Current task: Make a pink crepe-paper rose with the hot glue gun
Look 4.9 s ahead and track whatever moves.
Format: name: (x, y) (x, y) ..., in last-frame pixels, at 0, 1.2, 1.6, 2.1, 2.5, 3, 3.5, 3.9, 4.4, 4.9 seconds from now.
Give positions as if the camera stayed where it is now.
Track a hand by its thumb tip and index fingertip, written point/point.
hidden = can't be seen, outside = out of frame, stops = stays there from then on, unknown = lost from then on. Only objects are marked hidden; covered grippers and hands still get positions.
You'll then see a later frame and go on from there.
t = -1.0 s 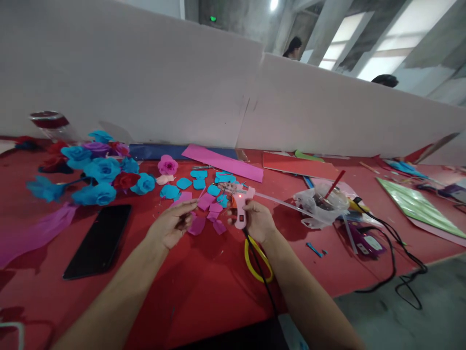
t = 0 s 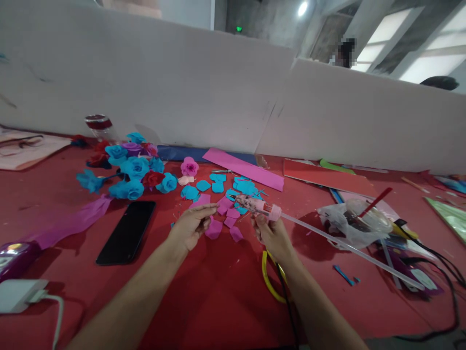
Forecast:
pink hot glue gun: (261, 208) (297, 226) stops
thin stem stick: (205, 221) (214, 226) (220, 208) (224, 210) (226, 209) (227, 209) (219, 213) (218, 211) (212, 210) (216, 209)
left hand: (217, 210)/(217, 207) (226, 217)/(226, 213) (223, 212)/(222, 208) (225, 214)/(225, 210) (227, 212)/(227, 209) (227, 213)/(227, 207) (222, 211)/(221, 211) (221, 210)/(220, 211) (215, 205)/(213, 207) (217, 208)/(214, 206)
right hand: (258, 212)/(253, 220) (259, 218)/(256, 214) (224, 207)/(220, 204) (230, 208)/(225, 207) (232, 210)/(226, 211) (229, 209)/(228, 212) (222, 217)/(220, 219) (220, 216)/(218, 216) (214, 219)/(214, 215) (219, 216)/(216, 217)

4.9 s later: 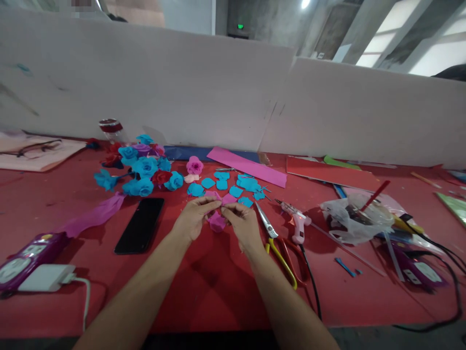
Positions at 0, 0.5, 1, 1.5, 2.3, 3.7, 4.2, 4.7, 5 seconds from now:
left hand: (221, 203)/(218, 201) (221, 202)/(218, 192) (219, 200)/(212, 193) (219, 202)/(211, 195) (222, 203)/(218, 196) (222, 203)/(215, 205) (220, 203)/(220, 202) stops

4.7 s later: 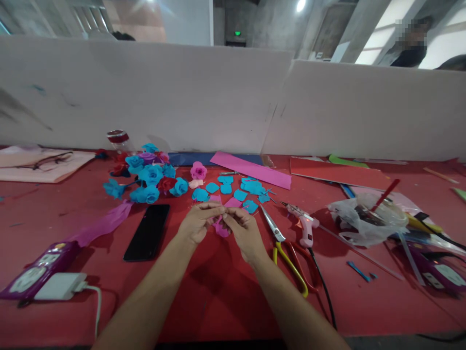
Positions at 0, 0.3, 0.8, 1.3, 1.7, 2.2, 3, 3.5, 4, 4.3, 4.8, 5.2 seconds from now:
thin stem stick: (222, 205) (223, 203) (223, 203) (225, 203) (220, 203) (202, 198) (219, 205) (222, 208) (220, 207) (221, 207) (225, 208) (225, 209)
pink crepe-paper petal: hidden hidden hidden hidden hidden (241, 213) (230, 206) stops
left hand: (225, 209)/(222, 208) (227, 208)/(224, 207) (227, 208)/(223, 207) (226, 207)/(227, 206) (221, 204)/(222, 204) (204, 195)/(204, 196) (222, 204)/(222, 203) (229, 208)/(225, 208) (225, 207)/(223, 207) (225, 207)/(223, 208) (229, 207)/(225, 208) (231, 210)/(227, 212)
right hand: (224, 215)/(220, 214) (225, 213)/(222, 214) (224, 214)/(222, 216) (227, 212)/(224, 214) (220, 217)/(217, 223) (257, 206)/(251, 203) (237, 204)/(240, 206) (232, 205)/(234, 207) (234, 209)/(231, 211) (229, 212)/(227, 212) (231, 210)/(229, 212) (235, 208)/(231, 207)

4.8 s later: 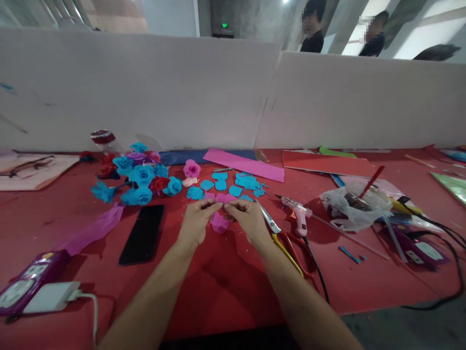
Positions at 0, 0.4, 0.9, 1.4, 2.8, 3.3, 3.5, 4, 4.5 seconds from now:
thin stem stick: (220, 204) (220, 205) (220, 206) (207, 205) (219, 206) stops
pink crepe-paper petal: (226, 199) (223, 201) (224, 201) (232, 208) (231, 200) stops
right hand: (226, 206)/(225, 209) (230, 204)/(226, 203) (229, 208)/(225, 205) (242, 210)/(236, 205) (235, 199)/(235, 199) stops

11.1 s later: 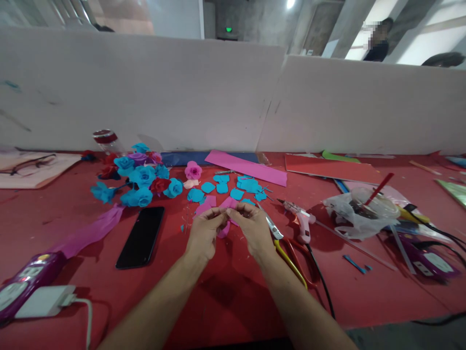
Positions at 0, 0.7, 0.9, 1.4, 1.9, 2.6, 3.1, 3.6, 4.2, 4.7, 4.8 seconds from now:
thin stem stick: (224, 214) (226, 212) (226, 212) (224, 213) (226, 211) (227, 211) (229, 210) stops
right hand: (229, 210)/(232, 213) (231, 209)/(230, 211) (232, 209)/(229, 212) (229, 211)/(227, 211) (232, 209)/(229, 211) (230, 212)/(228, 211) (234, 208)/(232, 210) stops

